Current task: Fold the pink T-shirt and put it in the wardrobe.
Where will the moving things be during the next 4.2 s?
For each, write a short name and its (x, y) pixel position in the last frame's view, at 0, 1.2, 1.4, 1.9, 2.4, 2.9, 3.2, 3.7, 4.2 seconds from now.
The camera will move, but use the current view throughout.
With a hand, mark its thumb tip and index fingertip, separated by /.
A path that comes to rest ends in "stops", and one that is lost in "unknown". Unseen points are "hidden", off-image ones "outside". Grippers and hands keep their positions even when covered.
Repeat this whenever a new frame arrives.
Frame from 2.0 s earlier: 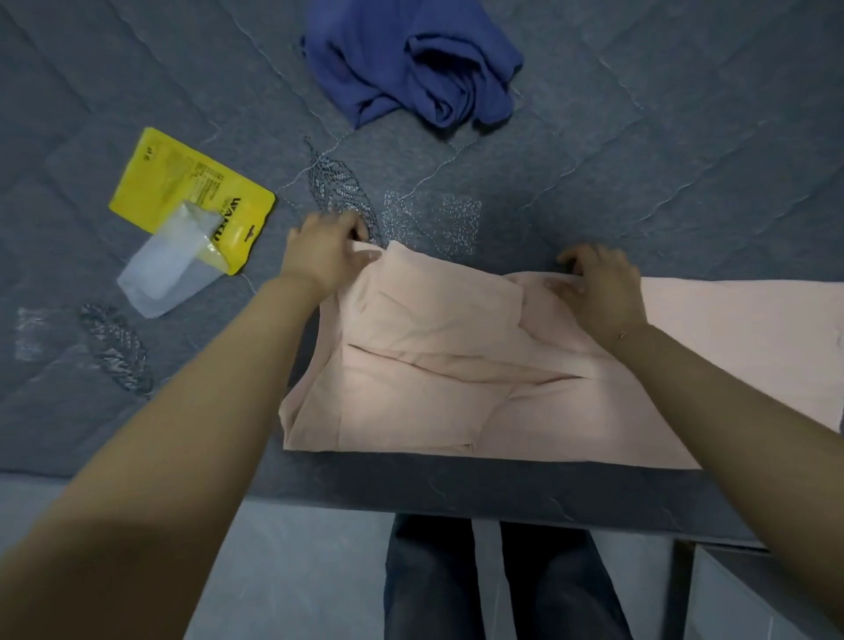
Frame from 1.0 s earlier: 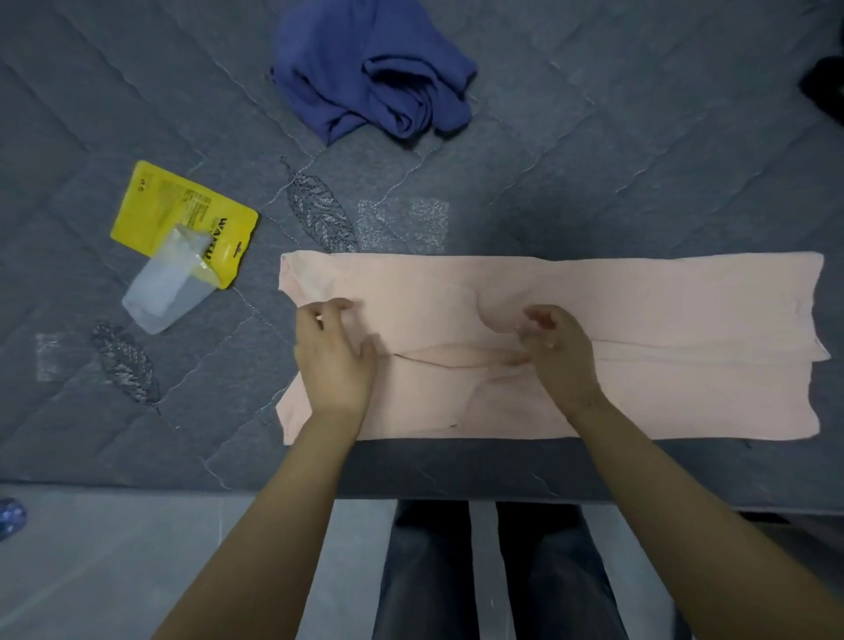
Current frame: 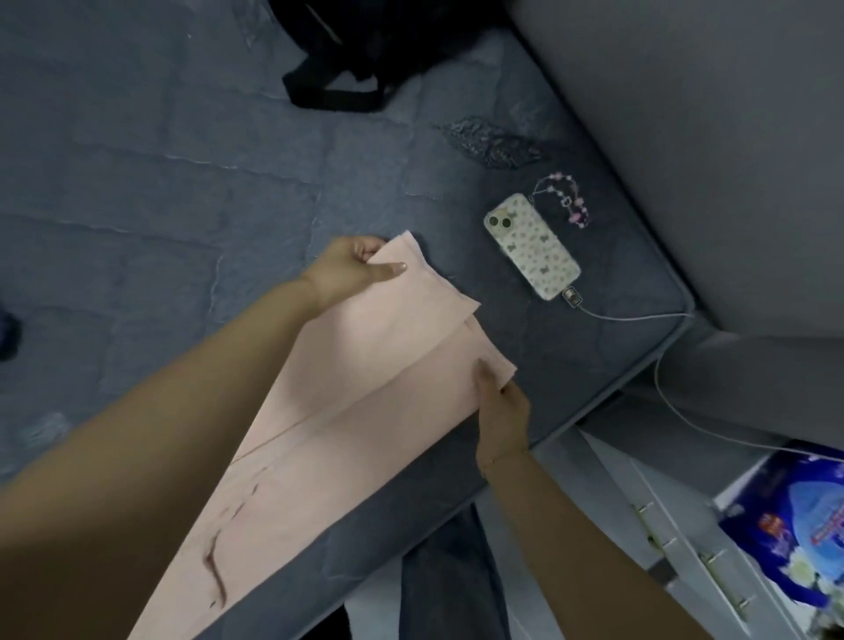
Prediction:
pink T-shirt: (303, 442) (68, 594) outside hidden hidden hidden hidden hidden hidden
left hand: (404, 268)/(396, 271) outside outside unknown
right hand: (477, 363)/(472, 363) outside outside unknown

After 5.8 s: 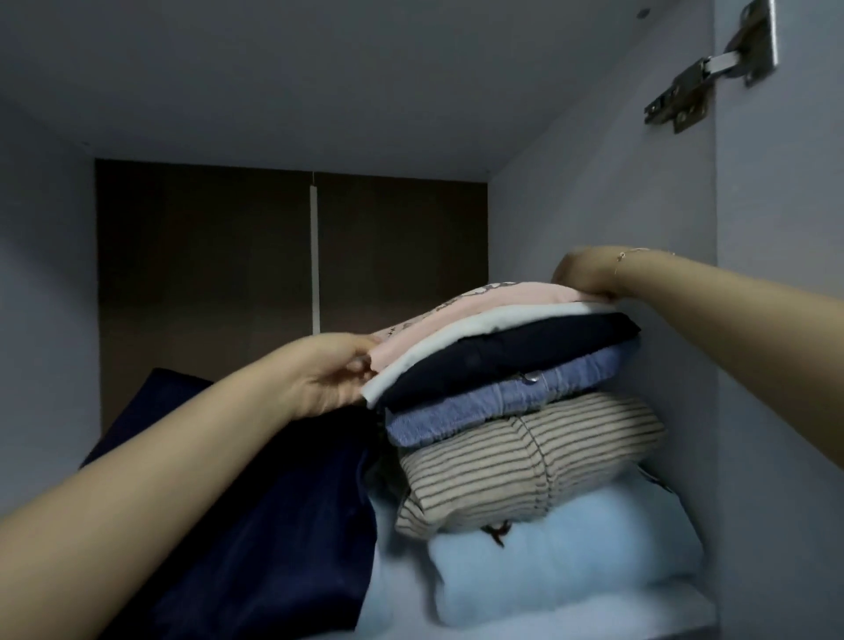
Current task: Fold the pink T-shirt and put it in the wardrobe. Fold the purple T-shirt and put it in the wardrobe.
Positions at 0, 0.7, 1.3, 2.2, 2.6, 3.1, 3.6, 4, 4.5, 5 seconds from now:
pink T-shirt: (481, 303) (416, 409) hidden hidden hidden hidden hidden hidden hidden hidden

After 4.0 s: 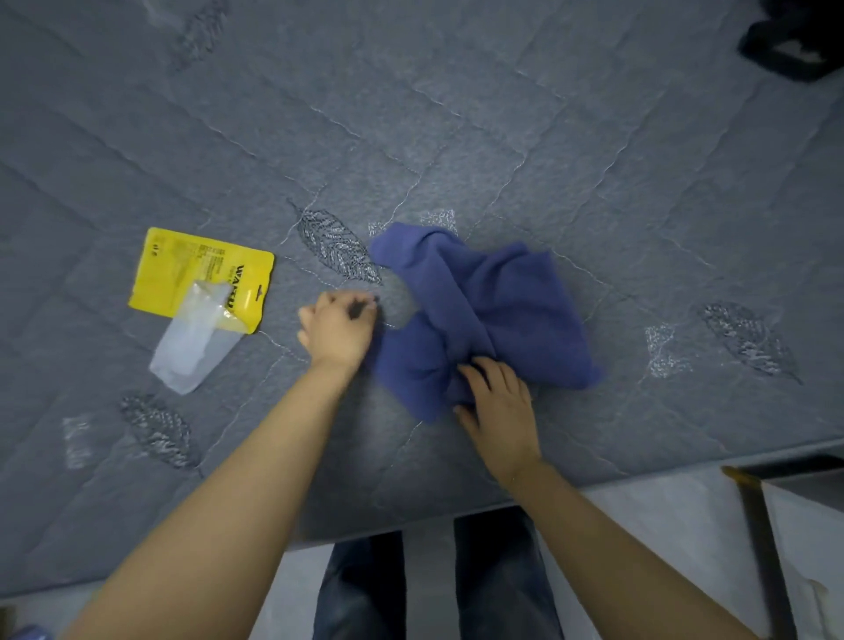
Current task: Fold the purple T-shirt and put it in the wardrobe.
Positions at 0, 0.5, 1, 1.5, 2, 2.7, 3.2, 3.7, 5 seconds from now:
purple T-shirt: (475, 317) (506, 329) outside outside (516, 316) (527, 317) (552, 331) (556, 289) (545, 273)
left hand: (373, 304)/(370, 297) (484, 187)/(484, 188) unknown
right hand: (459, 411)/(463, 374) (660, 343)/(635, 339) unknown

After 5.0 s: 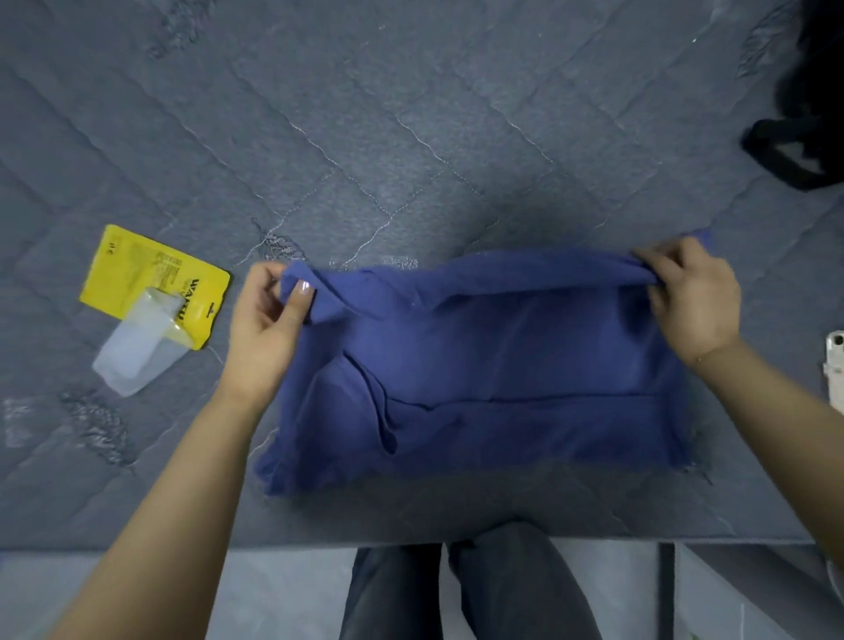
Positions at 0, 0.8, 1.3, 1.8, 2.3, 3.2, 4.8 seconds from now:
purple T-shirt: (481, 363) (484, 400) (532, 387) (565, 420) (391, 388) (337, 534) hidden
left hand: (309, 286)/(302, 287) (325, 352)/(311, 316) (643, 331)/(615, 290) (677, 335)/(678, 326) (273, 331)/(291, 338) (239, 476)/(261, 459) unknown
right hand: (662, 280)/(652, 252) (655, 434)/(666, 403) (636, 450)/(637, 440) (659, 465)/(687, 466) (305, 498)/(304, 469) (421, 489)/(414, 521) unknown

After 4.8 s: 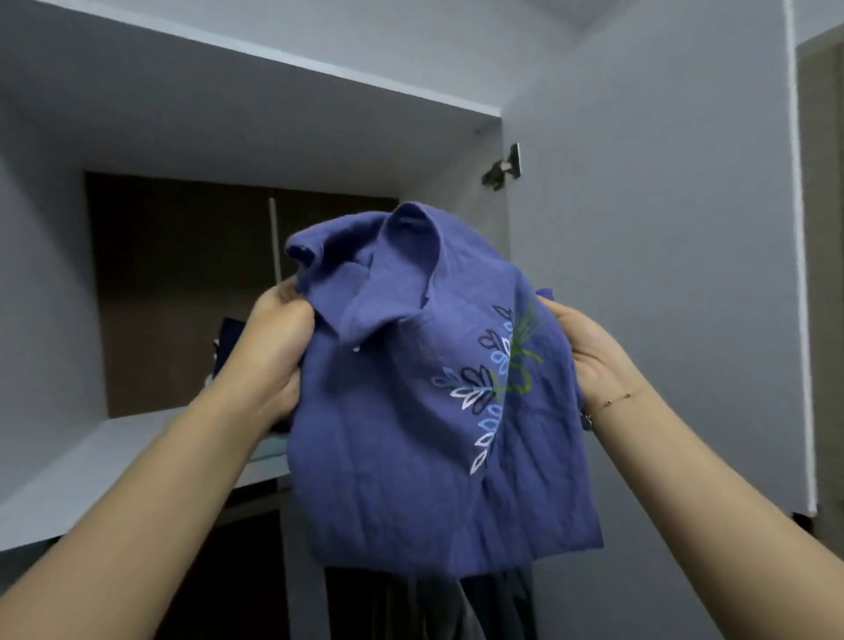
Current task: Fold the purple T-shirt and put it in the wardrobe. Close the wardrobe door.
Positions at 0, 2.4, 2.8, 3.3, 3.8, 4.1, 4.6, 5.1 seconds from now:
purple T-shirt: (435, 396) (401, 265) (426, 267) (426, 267) (426, 267) (426, 267) (426, 267) hidden
white wardrobe door with black handle: (659, 290) (659, 290) (659, 290) (659, 290) (684, 385) (633, 394) (493, 400) (493, 400)
left hand: (334, 280)/(348, 278) (372, 278)/(380, 278) (372, 305)/(379, 297) (419, 485)/(402, 435) (556, 521)/(537, 454) (538, 534)/(516, 471) outside/(168, 605) unknown
right hand: (498, 302)/(480, 301) (418, 252)/(417, 263) (435, 282)/(433, 267) (524, 420)/(511, 387) (741, 434)/(795, 377) (720, 455)/(724, 414) (483, 580)/(488, 458) outside

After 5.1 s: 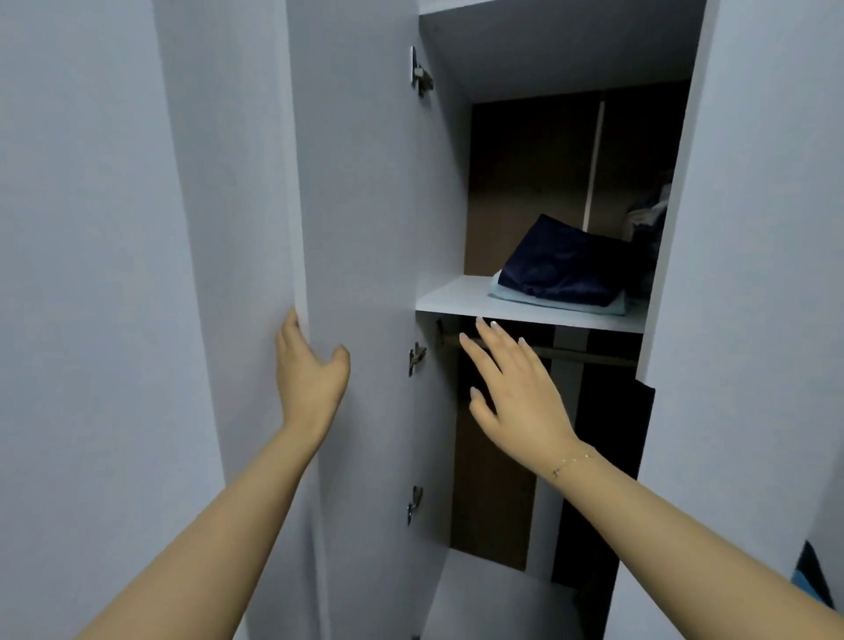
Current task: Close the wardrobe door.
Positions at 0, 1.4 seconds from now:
white wardrobe door with black handle: (752, 317) (745, 283)
plain white wardrobe door: (359, 317) (521, 272)
left hand: (338, 348)/(303, 310) (570, 355)/(584, 297)
right hand: (474, 385)/(466, 332) (611, 354)/(620, 314)

